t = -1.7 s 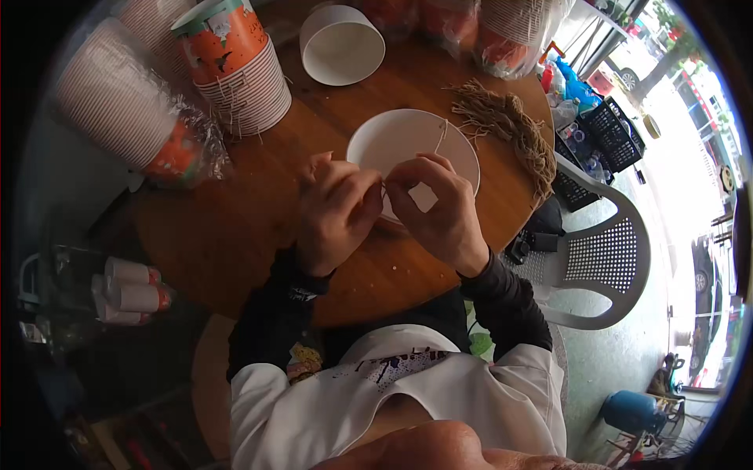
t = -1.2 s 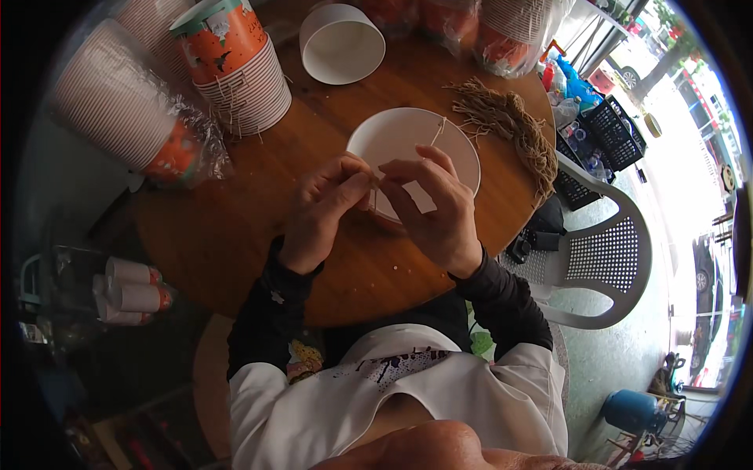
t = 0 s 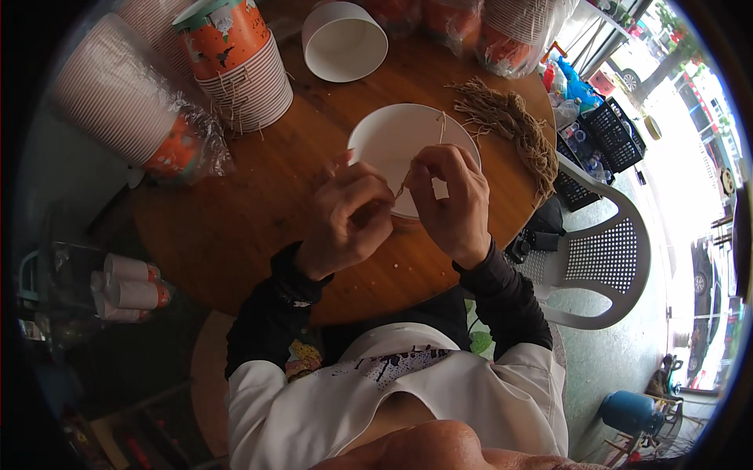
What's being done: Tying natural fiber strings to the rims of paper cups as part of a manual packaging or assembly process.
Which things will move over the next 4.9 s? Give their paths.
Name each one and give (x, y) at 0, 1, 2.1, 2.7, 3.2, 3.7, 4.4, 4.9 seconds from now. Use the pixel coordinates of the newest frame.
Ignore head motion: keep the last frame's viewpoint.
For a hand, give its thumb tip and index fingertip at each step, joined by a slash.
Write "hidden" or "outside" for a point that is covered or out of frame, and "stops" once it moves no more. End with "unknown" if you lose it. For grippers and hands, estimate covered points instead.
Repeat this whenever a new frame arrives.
orange printed paper cup: (412, 157) (412, 157) (412, 157) (415, 146) (280, 3) (215, 13) (240, 14) (237, 15)
natural fiber string: (402, 188) (427, 175) (456, 164) (436, 200) (309, 94) (230, 43) hidden hidden
left hand: (378, 199)/(385, 195) (408, 192)/(405, 188) (416, 202)/(412, 203) (397, 194)/(403, 183) (210, 50)/(212, 48) (189, 56)/(188, 55) (226, 26)/outside (310, 42)/(306, 33)
right hand: (415, 172)/(417, 165) (453, 167)/(454, 158) (504, 122)/(506, 119) (462, 223)/(455, 199) (460, 220)/(461, 195) (466, 214)/(471, 186) (467, 214)/(469, 192) (467, 210)/(466, 194)

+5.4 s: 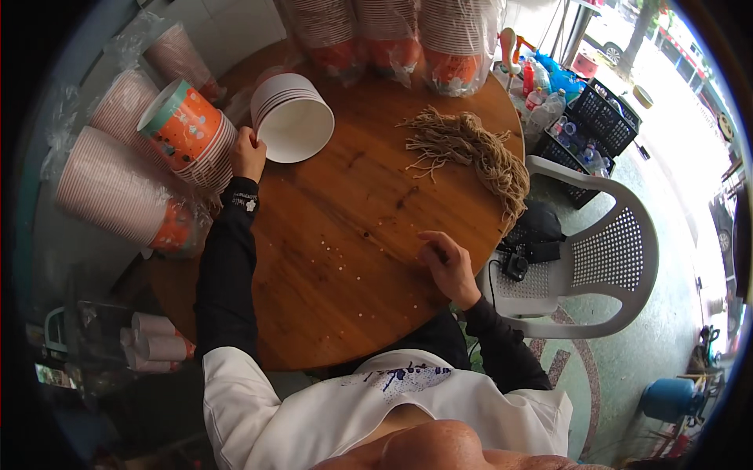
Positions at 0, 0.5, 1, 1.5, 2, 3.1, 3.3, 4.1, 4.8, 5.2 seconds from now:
orange printed paper cup: (294, 126) (279, 150) (338, 213) (325, 192) (306, 175) stops
natural fiber string: hidden hidden hidden hidden (410, 189) (396, 229) (385, 248) (399, 207) (385, 215) (386, 217)
left hand: (261, 140)/(254, 138) (260, 191)/(234, 159) (283, 251)/(274, 221) (327, 231)/(325, 211) (409, 192)/(398, 212) (347, 289)/(342, 294) (322, 312)/(319, 315) (320, 229)/(322, 230) (303, 227)/(314, 244) (309, 231)/(310, 232)
right hand: (428, 249)/(424, 236) (453, 182)/(452, 178) (432, 171)/(429, 166) (437, 175)/(439, 172) (422, 209)/(421, 203) (451, 144)/(452, 138) (460, 132)/(462, 127) (327, 227)/(324, 221) (324, 230)/(325, 227) (323, 228)/(322, 220)

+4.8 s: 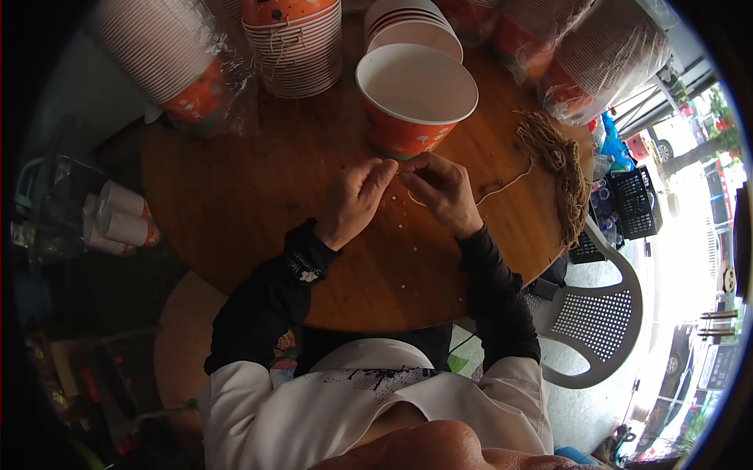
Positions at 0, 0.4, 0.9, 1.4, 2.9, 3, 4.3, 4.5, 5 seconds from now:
orange printed paper cup: (414, 99) (414, 99) (414, 99) (414, 99) (414, 99) (414, 99) (414, 99) (414, 99) (431, 106)
natural fiber string: (487, 196) (486, 198) (486, 200) (488, 200) (495, 196) (494, 197) (489, 197) (477, 211) (515, 193)
left hand: (392, 162)/(389, 185) (394, 169)/(393, 170) (390, 164)/(389, 162) (383, 165)/(384, 161) (387, 163)/(393, 160) (384, 161)/(389, 159) (377, 165)/(382, 158) (413, 142)/(419, 119) (412, 121)/(411, 114)
right hand: (406, 176)/(407, 172) (405, 173)/(408, 163) (406, 170)/(408, 167) (406, 171)/(408, 169) (409, 174)/(407, 169) (408, 174)/(406, 169) (399, 180)/(397, 174) (458, 142)/(452, 142) (494, 127)/(491, 131)

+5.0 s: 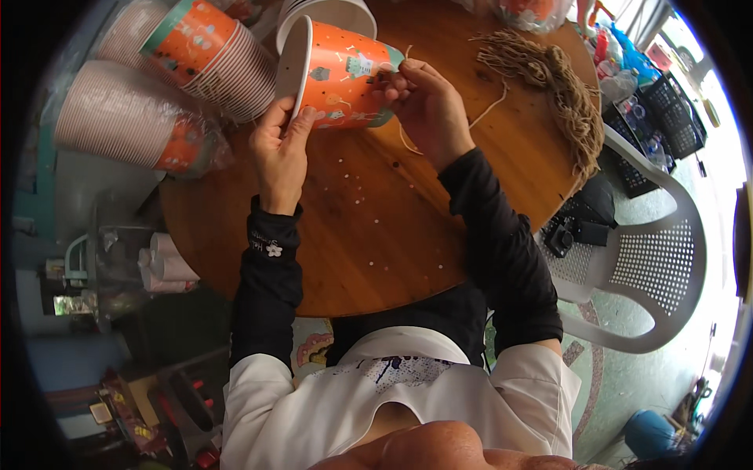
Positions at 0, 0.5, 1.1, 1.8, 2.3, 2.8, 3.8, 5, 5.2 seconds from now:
orange printed paper cup: (338, 78) (339, 80) (299, 92) (303, 90) (301, 90) (295, 95) (297, 110) (258, 143) (257, 132)
natural fiber string: (469, 127) (403, 122) (401, 140) (420, 141) (423, 140) (423, 139) (432, 140) (406, 126) (413, 123)
left hand: (308, 104)/(311, 96) (318, 135)/(311, 112) (315, 135)/(310, 106) (309, 134)/(309, 123) (314, 137)/(313, 126) (319, 139)/(319, 127) (322, 135)/(330, 115) (319, 131)/(315, 118) (312, 121)/(310, 112)
right hand: (409, 65)/(405, 71) (325, 163)/(316, 157) (321, 171)/(312, 168) (340, 133)/(341, 133) (347, 136)/(345, 135) (339, 124)/(342, 129) (356, 130)/(361, 137) (338, 143)/(341, 136) (348, 145)/(348, 137)

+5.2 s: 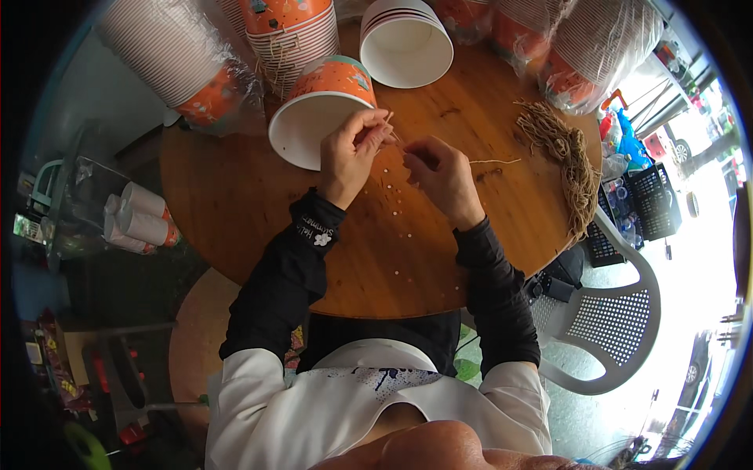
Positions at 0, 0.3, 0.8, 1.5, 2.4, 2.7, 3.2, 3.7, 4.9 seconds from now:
orange printed paper cup: (322, 112) (340, 109) (347, 111) (352, 111) (362, 111) (357, 110) (360, 111) stops
natural fiber string: (474, 162) (483, 161) (423, 157) (427, 162) (433, 174) (423, 173) (484, 164) (424, 179) (424, 182)
left hand: (389, 125)/(390, 117) (401, 138)/(403, 134) (397, 135)/(405, 136) (408, 143)/(410, 142) (410, 147)/(417, 146) (406, 143)/(411, 145) (406, 142)/(406, 145) (408, 150)/(412, 143) (404, 141)/(414, 145)
right hand: (408, 159)/(409, 152) (415, 154)/(414, 146) (426, 144)/(426, 134) (433, 139)/(436, 138) (421, 148)/(422, 140) stops

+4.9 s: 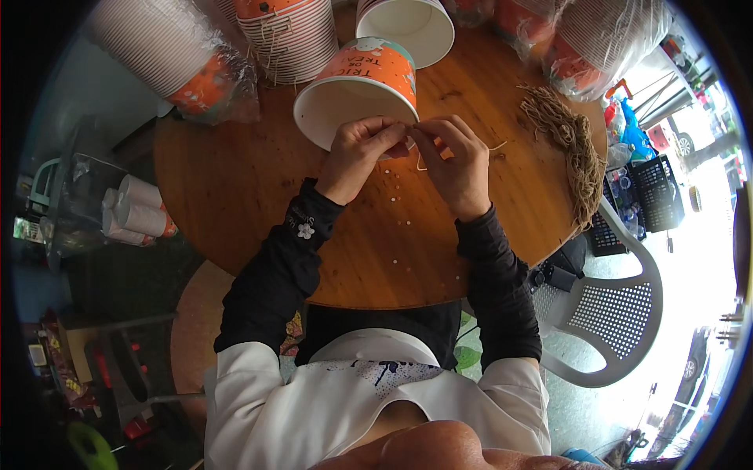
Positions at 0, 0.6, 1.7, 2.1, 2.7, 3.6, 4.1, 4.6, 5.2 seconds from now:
orange printed paper cup: (358, 93) (356, 95) (365, 99) (350, 100) (410, 86) (429, 140) stops
natural fiber string: (421, 167) (421, 165) (436, 172) (430, 168) (443, 167) (437, 223) (475, 182) (466, 151) (540, 219)
left hand: (399, 124)/(410, 129) (412, 130)/(418, 124) (420, 137)/(415, 131) (426, 143)/(426, 138) (410, 137)/(407, 132) (396, 178)/(400, 182) (405, 207)/(406, 207) (344, 134)/(359, 142) (503, 185)/(514, 182)
right hand: (418, 135)/(419, 128) (425, 128)/(425, 128) (448, 118)/(444, 123) (443, 121)/(445, 116) (475, 100)/(473, 103) (468, 194)/(471, 178) (539, 171)/(544, 158) (587, 157)/(573, 151) (589, 218)/(561, 219)

